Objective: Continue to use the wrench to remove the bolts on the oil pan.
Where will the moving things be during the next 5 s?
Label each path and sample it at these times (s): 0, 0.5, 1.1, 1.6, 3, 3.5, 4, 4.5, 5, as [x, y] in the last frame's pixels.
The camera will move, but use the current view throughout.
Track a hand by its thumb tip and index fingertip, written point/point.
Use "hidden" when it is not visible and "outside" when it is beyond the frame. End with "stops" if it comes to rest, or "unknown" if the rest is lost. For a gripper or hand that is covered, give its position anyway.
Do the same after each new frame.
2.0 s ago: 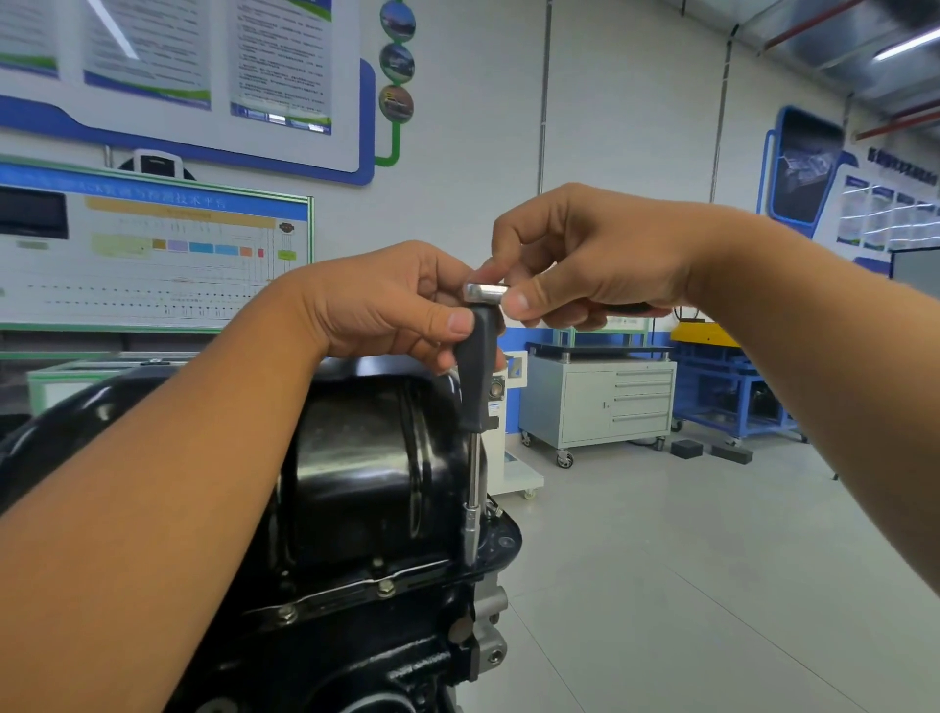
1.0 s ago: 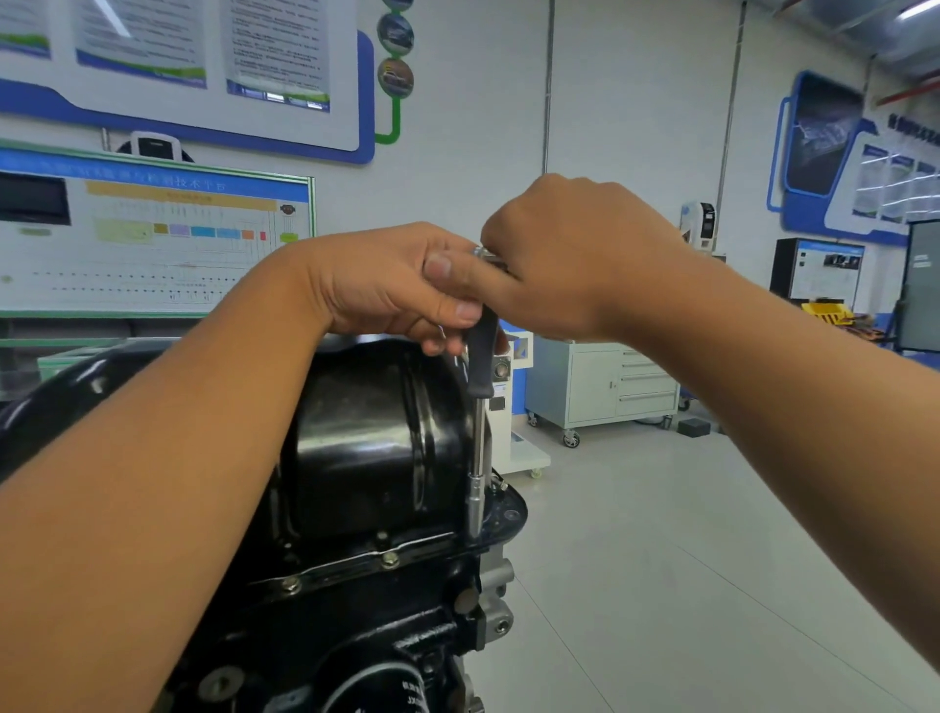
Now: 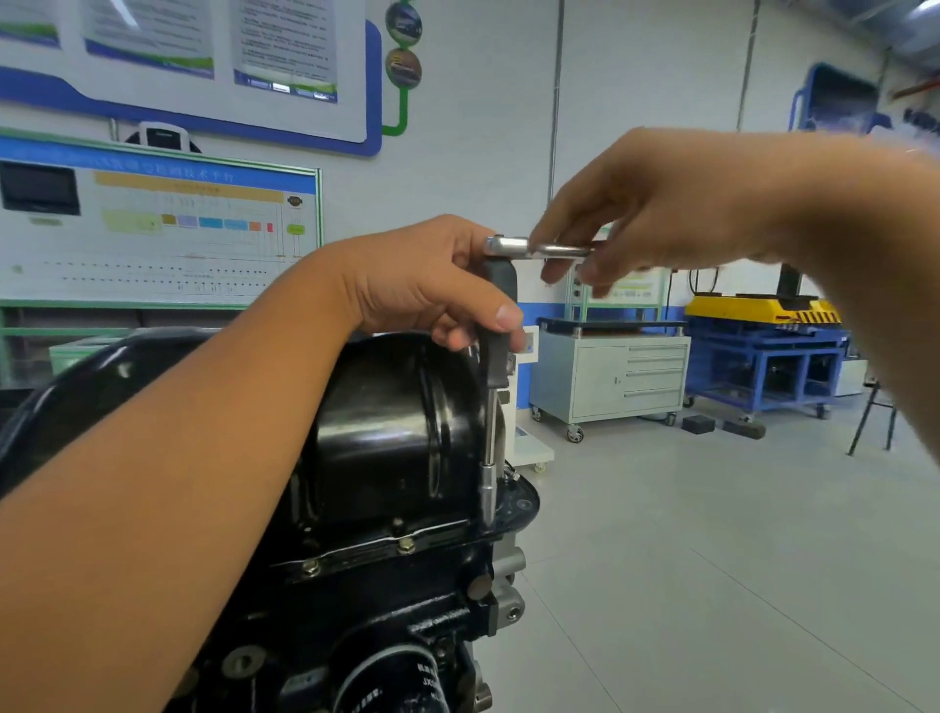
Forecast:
ratchet wrench with red handle: [590, 250] [566, 259] [669, 268] [544, 641] [574, 574] [562, 539] [534, 537] [537, 537] [540, 544]
left hand: [514, 320]/[541, 297] [516, 326]/[536, 301] [529, 308]/[540, 299] [525, 302]/[521, 279] [501, 289]/[530, 271] [509, 292]/[531, 280] [509, 288]/[539, 278] [511, 280]/[534, 271] [507, 273]/[520, 269]
right hand: [579, 279]/[530, 261] [550, 272]/[523, 246] [652, 198]/[647, 142] [539, 520]/[536, 559] [502, 460]/[506, 489] [497, 465]/[499, 510] [474, 492]/[490, 520] [473, 492]/[493, 521] [481, 495]/[491, 505]

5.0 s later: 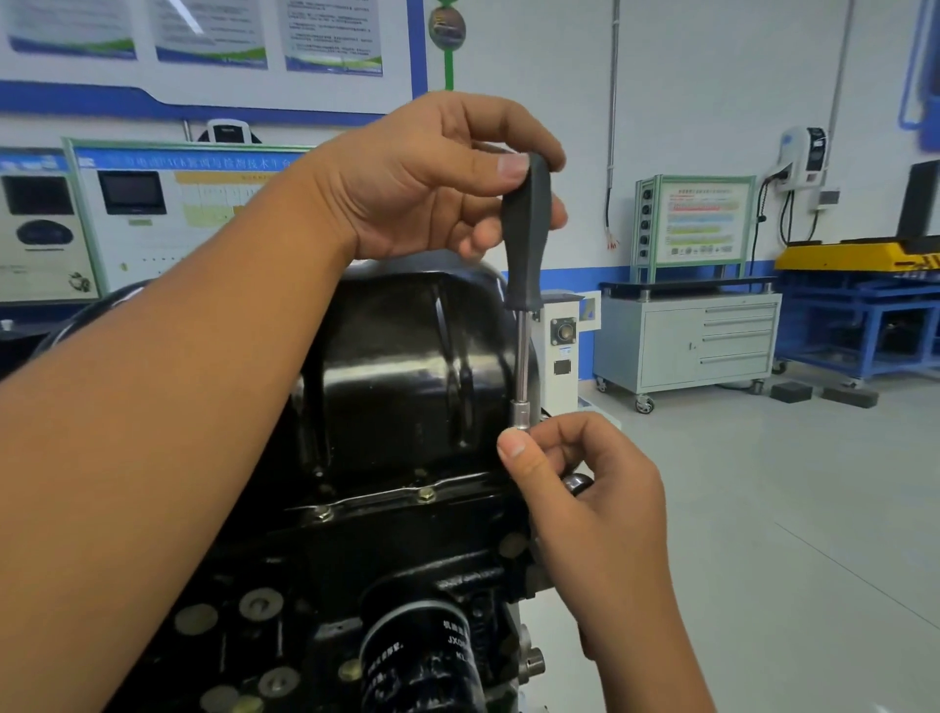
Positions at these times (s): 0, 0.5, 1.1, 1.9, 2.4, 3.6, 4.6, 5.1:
ratchet wrench with red handle: [579, 497] [583, 560] [586, 560] [580, 553] stops
left hand: [528, 177]/[547, 174] [534, 184]/[551, 182] [544, 182]/[513, 183] [534, 160]/[546, 176] [532, 168]/[533, 174] [526, 170]/[554, 172] [530, 164]/[545, 172] [526, 154]/[552, 168]
right hand: [507, 440]/[522, 454] [499, 447]/[518, 456] [531, 436]/[532, 452] [511, 447]/[513, 454] [492, 446]/[522, 455] [500, 442]/[517, 448] [525, 438]/[521, 455] [520, 446]/[515, 448]

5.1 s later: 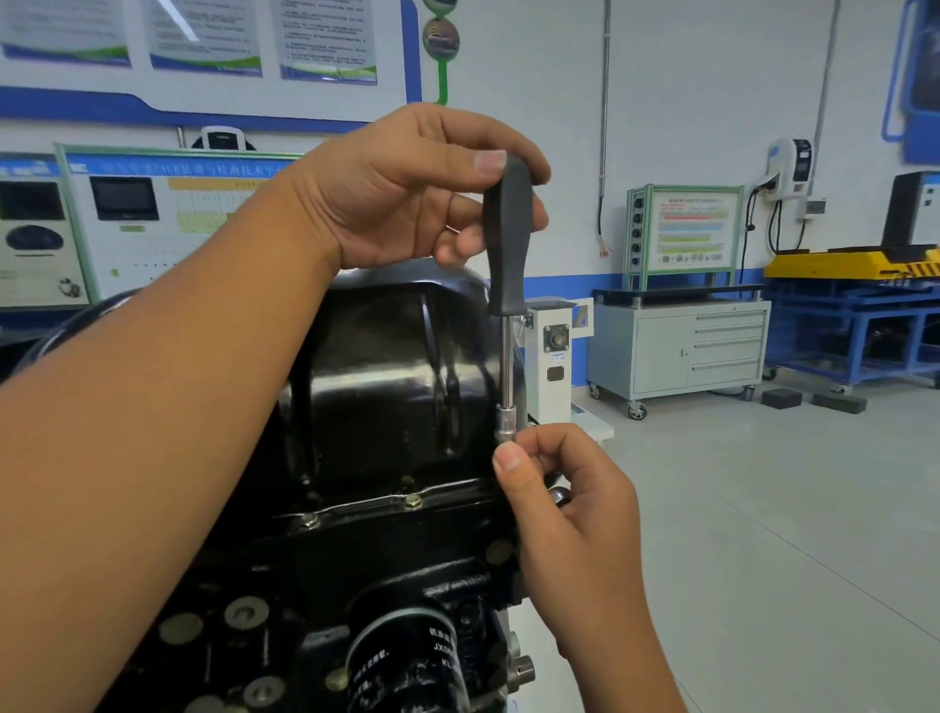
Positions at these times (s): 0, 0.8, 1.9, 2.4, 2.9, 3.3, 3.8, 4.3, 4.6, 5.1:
socket driver with dark gray handle: [507, 319] [497, 318] [505, 314] [509, 316] [505, 313] [511, 312] [501, 312] [507, 305] [512, 300] [510, 308]
ratchet wrench with red handle: [560, 566] [562, 566] [561, 509] [560, 511] [557, 508] [566, 507] [564, 507] [554, 504] [563, 504] [575, 507]
left hand: [508, 170]/[534, 183] [515, 184]/[500, 185] [494, 173]/[529, 174] [498, 188]/[535, 184] [503, 187]/[533, 177] [513, 203]/[540, 188] [520, 223]/[513, 192] [509, 217]/[537, 177] [518, 212]/[533, 173] [524, 219]/[517, 187]
right hand: [504, 453]/[500, 456] [495, 453]/[496, 467] [509, 448]/[499, 466] [504, 450]/[501, 459] [495, 442]/[500, 459] [511, 442]/[513, 481] [482, 466]/[503, 490] [489, 455]/[496, 477] [507, 445]/[506, 470] [487, 464]/[516, 490]

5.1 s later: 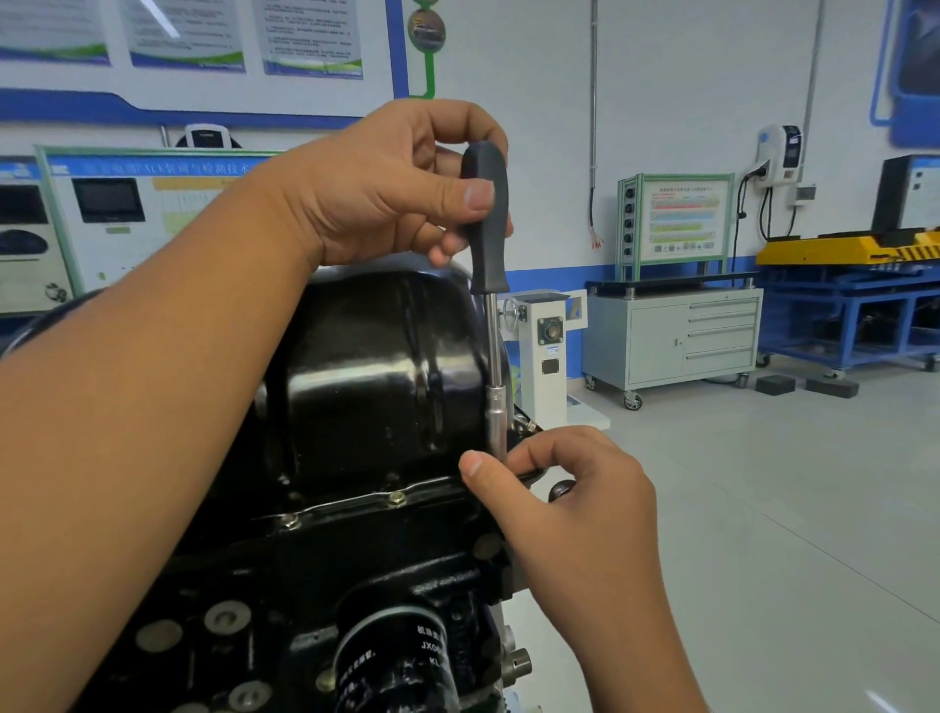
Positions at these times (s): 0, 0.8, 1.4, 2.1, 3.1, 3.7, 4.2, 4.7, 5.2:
socket driver with dark gray handle: [491, 298] [488, 255] [487, 248] [488, 252] [487, 254] [489, 258] [488, 259] [489, 262] [489, 267]
ratchet wrench with red handle: [561, 500] [570, 489] [576, 482] hidden [612, 534] [619, 531] [591, 520] [567, 523] [569, 519]
left hand: [501, 206]/[495, 174] [490, 148]/[471, 122] [486, 154]/[467, 125] [489, 160]/[469, 131] [491, 166]/[467, 136] [494, 172]/[471, 140] [494, 172]/[470, 142] [496, 177]/[471, 146] [503, 186]/[476, 152]
right hand: [471, 458]/[501, 484] [496, 454]/[491, 483] [501, 461]/[516, 477] [500, 459]/[516, 480] [520, 425]/[518, 426] [515, 429]/[519, 432] [525, 414]/[526, 420] [536, 403]/[535, 409] [537, 403]/[536, 414]

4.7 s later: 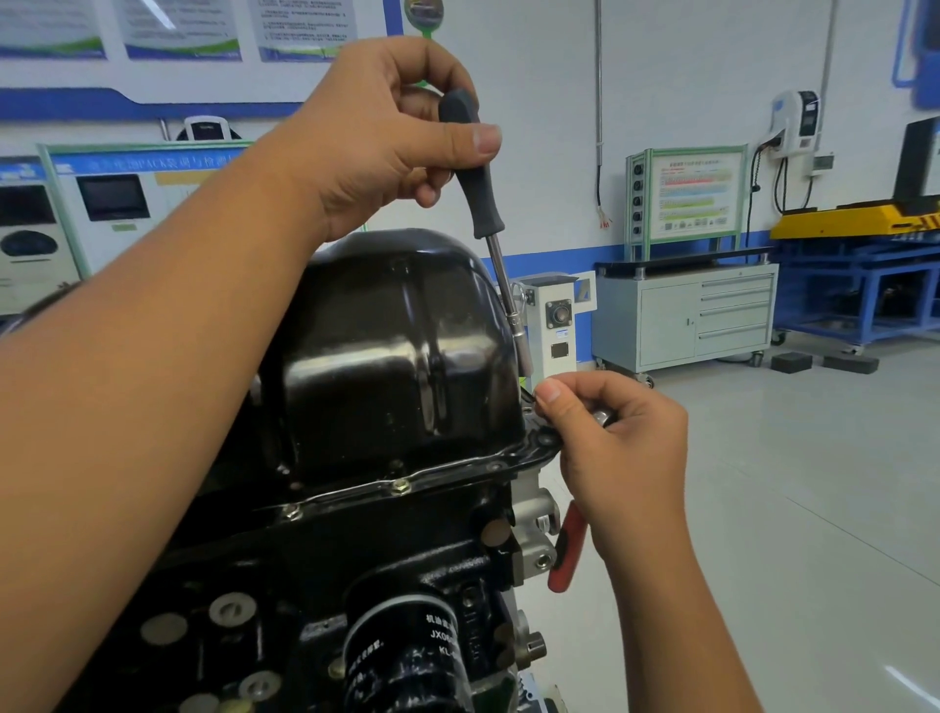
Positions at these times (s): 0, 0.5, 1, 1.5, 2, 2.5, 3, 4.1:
socket driver with dark gray handle: [491, 237] [490, 242] [491, 245] [492, 246] [499, 255] [518, 287] [494, 308] hidden
ratchet wrench with red handle: [579, 506] [581, 502] [619, 527] [603, 532] [585, 529] [595, 564] [545, 687] outside
small metal oil pan bolt: hidden hidden hidden hidden [568, 416] [587, 453] [530, 516] hidden
small metal oil pan bolt: [539, 404] [540, 404] [530, 413] [531, 412] [564, 395] [578, 433] [528, 491] hidden
left hand: [494, 143]/[468, 111] [502, 152]/[473, 118] [498, 158]/[473, 121] [499, 158]/[472, 124] [506, 163]/[486, 131] [526, 192]/[511, 162] [510, 187]/[475, 143] unknown
right hand: [543, 384]/[543, 389] [544, 384]/[543, 395] [527, 414]/[522, 422] [534, 403]/[531, 411] [571, 395]/[562, 405] [576, 433]/[574, 444] [522, 494]/[513, 493] outside

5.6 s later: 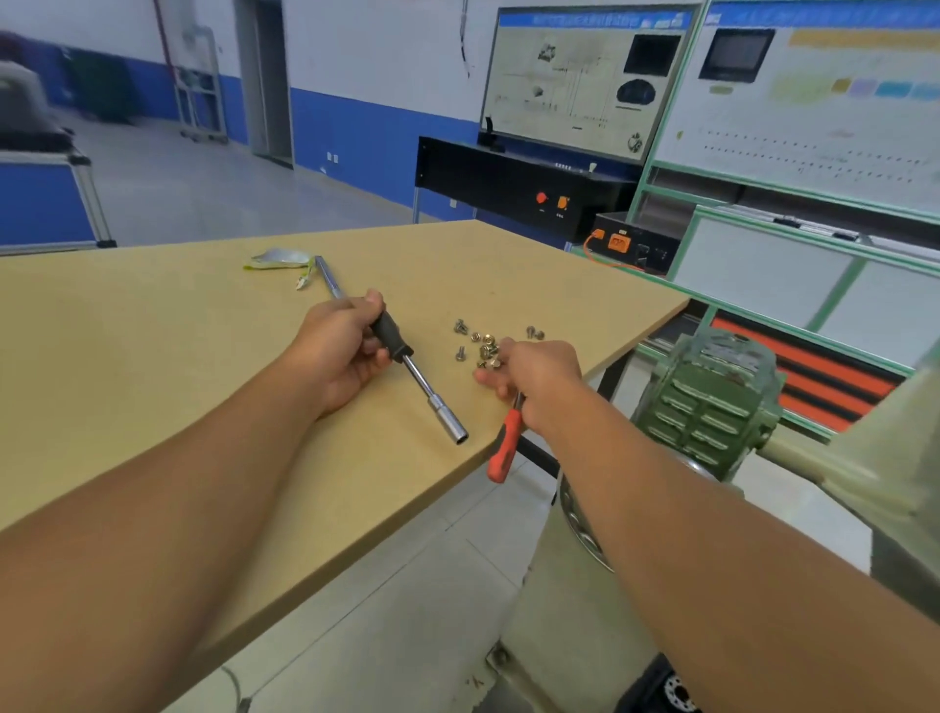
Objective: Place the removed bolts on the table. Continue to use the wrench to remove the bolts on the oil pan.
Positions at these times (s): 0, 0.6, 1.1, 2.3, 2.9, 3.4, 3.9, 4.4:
socket driver with dark gray handle: [411, 368] [447, 356] outside hidden hidden hidden hidden hidden
ratchet wrench with red handle: [514, 416] [578, 610] hidden hidden hidden hidden hidden hidden
left hand: [378, 295]/[385, 312] [410, 281]/[426, 291] outside unknown
right hand: [502, 352]/[504, 359] [600, 535]/[579, 495] unknown

